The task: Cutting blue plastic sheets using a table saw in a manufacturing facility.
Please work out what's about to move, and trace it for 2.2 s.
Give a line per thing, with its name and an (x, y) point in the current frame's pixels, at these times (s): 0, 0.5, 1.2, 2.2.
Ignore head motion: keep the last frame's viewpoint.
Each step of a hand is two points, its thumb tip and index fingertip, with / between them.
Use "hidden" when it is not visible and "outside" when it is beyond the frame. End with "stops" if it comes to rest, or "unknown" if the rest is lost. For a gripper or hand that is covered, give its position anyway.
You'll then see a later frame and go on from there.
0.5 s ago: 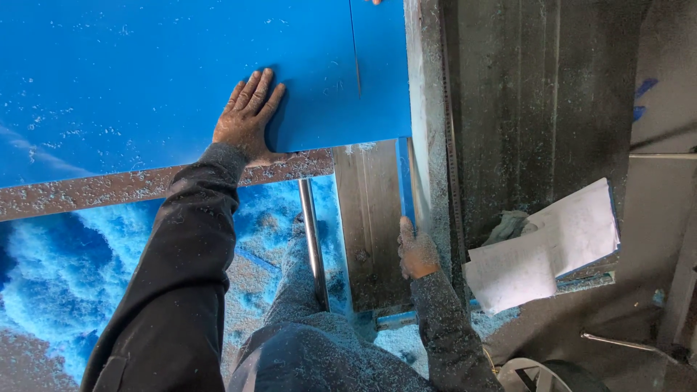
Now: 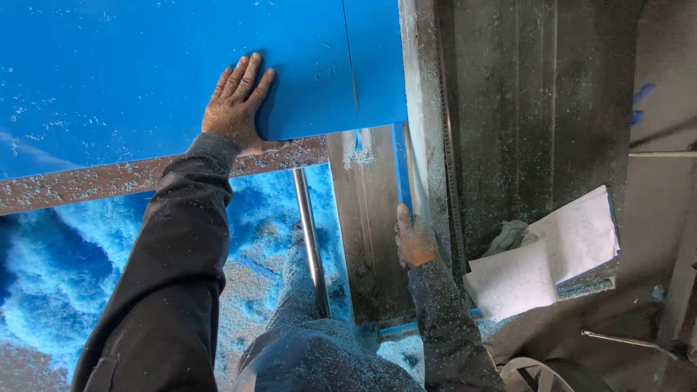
large blue plastic sheet: (172, 60) (170, 42) (158, 61) (119, 218)
blue push stick: (402, 172) (409, 103) (454, 211) (364, 318)
narrow blue plastic sheet piece: (377, 57) (374, 19) hidden hidden
left hand: (286, 146)/(272, 72) (281, 129)/(272, 50) (264, 151)/(247, 77) (279, 298)/(266, 243)
right hand: (401, 209)/(400, 231) (411, 146)/(407, 173) (453, 251)/(435, 261) (357, 360)/(370, 346)

